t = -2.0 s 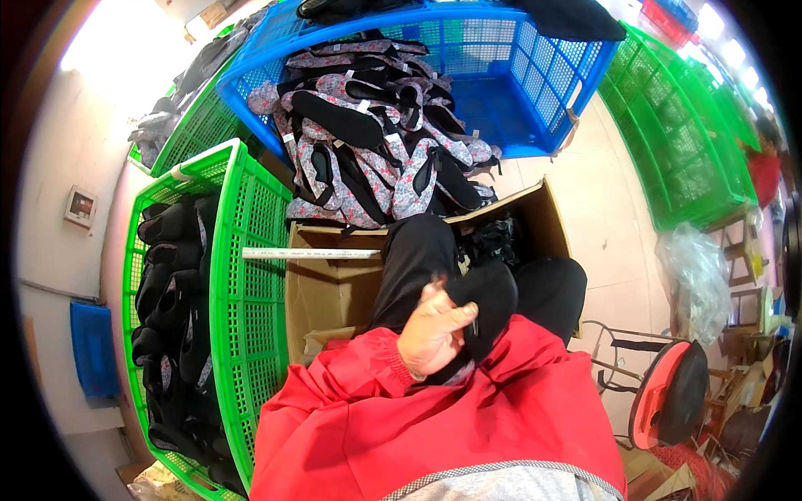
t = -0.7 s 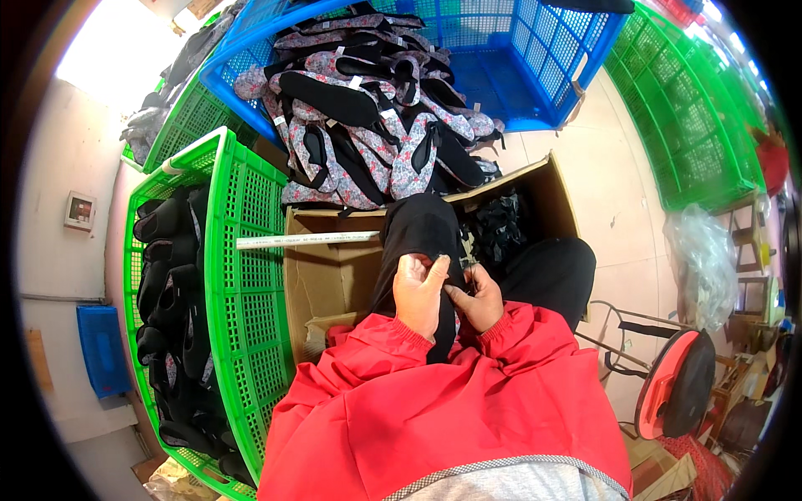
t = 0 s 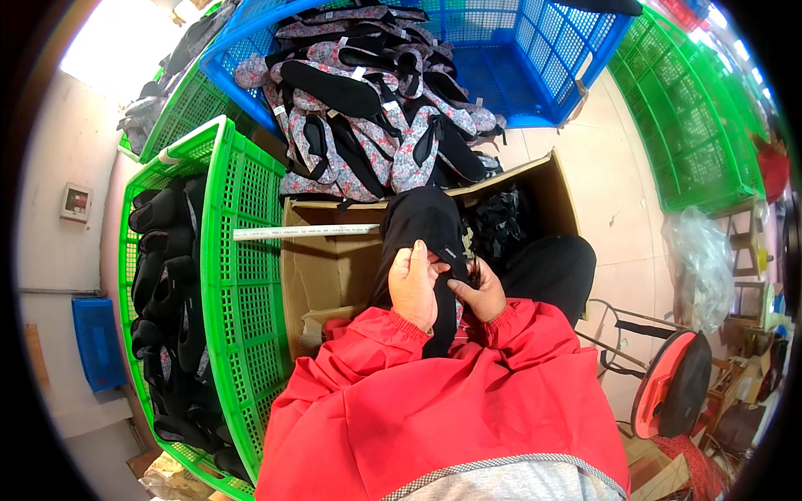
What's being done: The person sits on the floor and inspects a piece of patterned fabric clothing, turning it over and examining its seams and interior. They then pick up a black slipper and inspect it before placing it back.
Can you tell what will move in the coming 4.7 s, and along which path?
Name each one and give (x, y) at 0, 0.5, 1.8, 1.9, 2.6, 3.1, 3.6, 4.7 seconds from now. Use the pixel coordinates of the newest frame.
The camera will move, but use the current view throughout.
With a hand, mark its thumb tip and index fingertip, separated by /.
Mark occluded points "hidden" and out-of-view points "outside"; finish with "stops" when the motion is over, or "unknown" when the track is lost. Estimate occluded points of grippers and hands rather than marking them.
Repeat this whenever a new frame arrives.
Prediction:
black slipper with floral lining: (445, 303) (448, 306) (429, 294) stops
left hand: (419, 242)/(428, 248) (448, 260)/(446, 260) (379, 254)/(376, 241) (400, 259)/(397, 245) (412, 272)/(401, 258) (395, 266)/(394, 259) (385, 257)/(380, 250) (412, 281)/(404, 273)

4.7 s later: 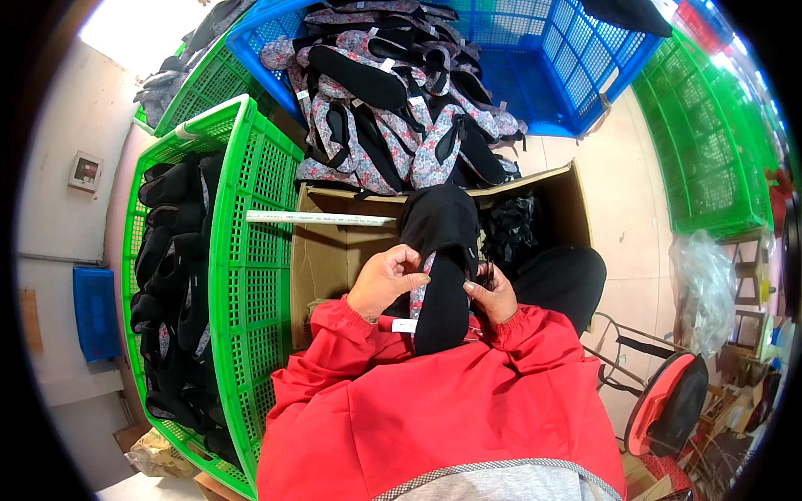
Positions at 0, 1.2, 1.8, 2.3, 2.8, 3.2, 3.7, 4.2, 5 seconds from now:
black slipper with floral lining: (442, 291) (413, 249) (413, 257) (417, 258) stops
small dark thread snips: (487, 276) (488, 266) (488, 274) (491, 274) (516, 255) (527, 255) (502, 268) (486, 273) (480, 270)
left hand: (425, 278)/(417, 270) (385, 238)/(377, 238) (426, 264)/(424, 252) (433, 265)/(430, 254) stops
right hand: (465, 284)/(473, 276) (467, 297)/(473, 267) (467, 287)/(474, 266) (471, 273)/(479, 263) (494, 253)/(494, 258) (508, 251)/(504, 253) (510, 270)/(497, 254) (491, 284)/(481, 261) (487, 283)/(479, 261)

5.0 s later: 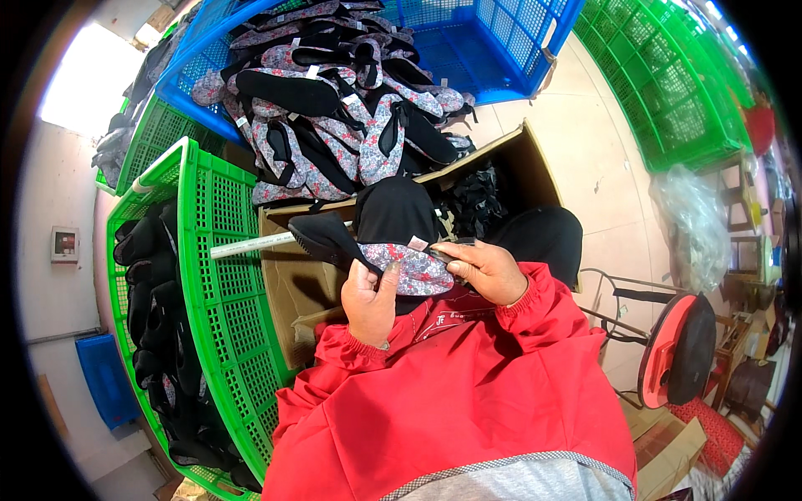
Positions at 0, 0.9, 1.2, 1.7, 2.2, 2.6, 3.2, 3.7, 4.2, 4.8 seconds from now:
black slipper with floral lining: (375, 261) (374, 257) (300, 229) (293, 240) (344, 248) (356, 250) (348, 252) (395, 215) (458, 236) (415, 250)
small dark thread snips: (441, 256) (448, 237) (531, 213) (492, 222) (408, 290) (406, 285) (419, 267) hidden hidden hidden
left hand: (394, 266)/(387, 252) (385, 260)/(380, 247) (284, 239)/(285, 225) (268, 247)/(271, 232) (307, 249)/(321, 230) (307, 249)/(330, 223) (305, 243)/(340, 221) (373, 199)/(378, 196) (431, 211)/(438, 213) (393, 230)/(387, 233)
right hand: (451, 267)/(438, 246) (447, 232)/(449, 233) (514, 205)/(506, 209) (482, 224)/(480, 215) (408, 302)/(401, 282) (405, 295)/(398, 278) (423, 270)/(421, 257) (445, 272)/(459, 226) (475, 255)/(478, 223) (405, 248)/(419, 236)

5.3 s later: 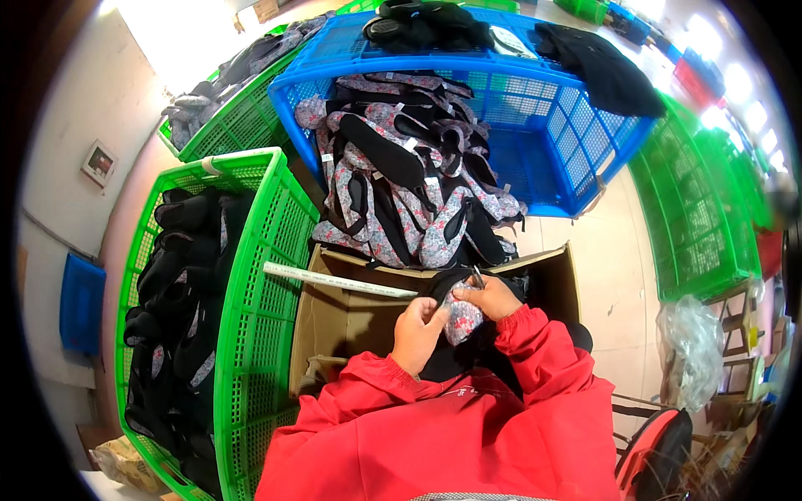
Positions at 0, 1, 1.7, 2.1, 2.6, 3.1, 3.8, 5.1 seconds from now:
black slipper with floral lining: (460, 318) (464, 305) (451, 301) (455, 299) (453, 298) (445, 287) (441, 295) (422, 333)
small dark thread snips: (477, 278) (491, 270) (480, 295) (510, 287) hidden hidden hidden (490, 333)
left hand: (445, 311)/(440, 307) (455, 319)/(443, 317) (449, 321)/(448, 295) (448, 318)/(449, 297) (442, 293)/(440, 276) (431, 251)/(428, 252) (417, 265)/(418, 260) (390, 284)/(386, 258)
right hand: (456, 290)/(460, 293) (467, 275)/(470, 282) (460, 301)/(459, 291) (495, 289)/(501, 274) (480, 315)/(476, 294) (472, 313)/(468, 294) (462, 319)/(461, 303) (481, 338)/(477, 325)

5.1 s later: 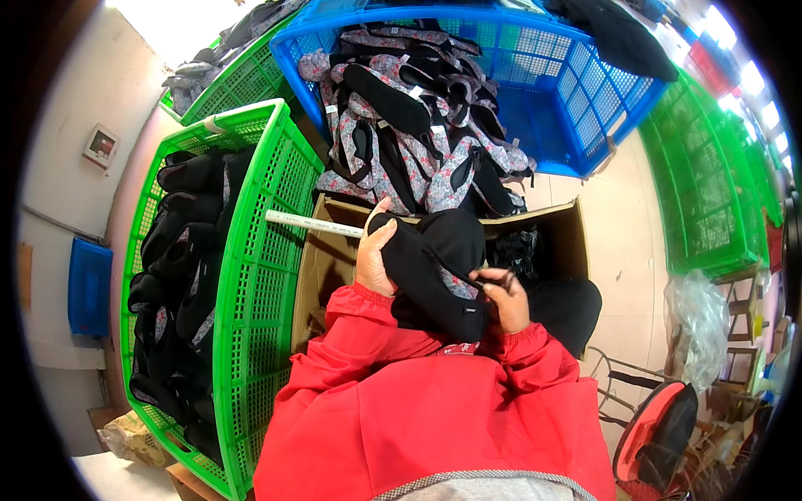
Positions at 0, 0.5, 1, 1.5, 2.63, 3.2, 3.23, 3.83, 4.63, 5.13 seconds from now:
black slipper with floral lining: (426, 278) (430, 277) (433, 279) (432, 279) (427, 284) (409, 279) (410, 276) (442, 255) (454, 252) (437, 249)
small dark thread snips: (497, 282) (500, 286) (517, 282) (513, 270) (473, 297) (481, 289) (472, 297) (480, 286) (491, 270) (486, 278)
left hand: (393, 225)/(390, 200) (387, 222)/(384, 208) (390, 224)/(386, 216) (383, 225)/(384, 216) (399, 234)/(389, 207) (349, 231)/(355, 193) (348, 231)/(353, 192) (389, 224)/(385, 205) (475, 321)/(478, 298) (454, 277)/(463, 264)
right hand: (488, 286)/(484, 273) (489, 282)/(481, 273) (501, 268)/(493, 263) (498, 268)/(494, 259) (463, 306)/(467, 299) (474, 287)/(449, 292) (472, 288)/(445, 293) (464, 302)/(452, 275) (490, 271)/(465, 263) (482, 277)/(462, 262)

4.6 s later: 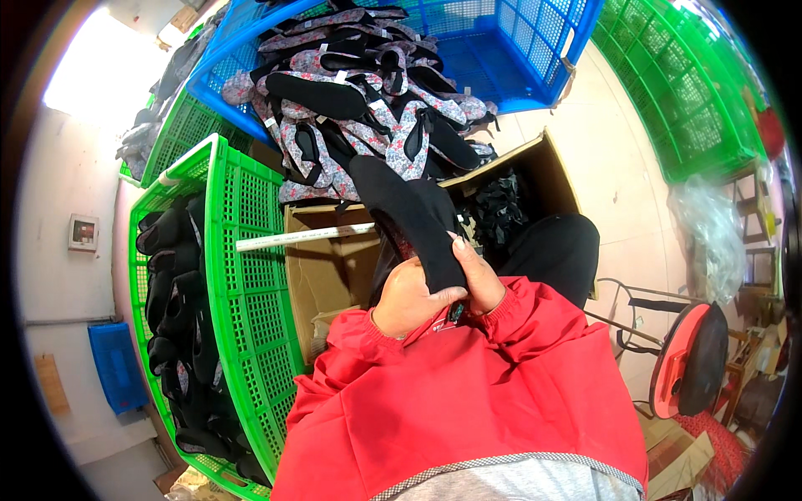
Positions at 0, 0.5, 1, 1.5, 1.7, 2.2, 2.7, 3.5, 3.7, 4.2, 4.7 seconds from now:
black slipper with floral lining: (415, 228) (392, 232) (400, 234) (422, 239) (426, 234) (447, 224) (436, 259) (397, 258) (397, 259) (388, 258) (396, 270)
small dark thread snips: (460, 234) (456, 245) (459, 244) (462, 242) (465, 242) (455, 275) (442, 315) (467, 250) (460, 263) (472, 274) (442, 262)
left hand: (457, 293)/(454, 268) (413, 257)/(421, 240) (443, 281)/(443, 256) (453, 313)/(456, 290) (465, 306)/(458, 297) (422, 248)/(421, 243) (366, 231)/(399, 191) (345, 221)/(346, 219) (355, 223)/(345, 212) (353, 234)/(347, 193) (359, 254)/(370, 206)
right hand: (458, 237)/(432, 234) (449, 246)/(429, 234) (451, 247)/(431, 237) (450, 251)/(435, 234) (453, 252)/(439, 234) (476, 238)/(449, 231) (455, 280)/(421, 292) (467, 253)/(455, 242) (458, 265)/(452, 260) (470, 264)/(466, 259) (437, 276)/(431, 259)

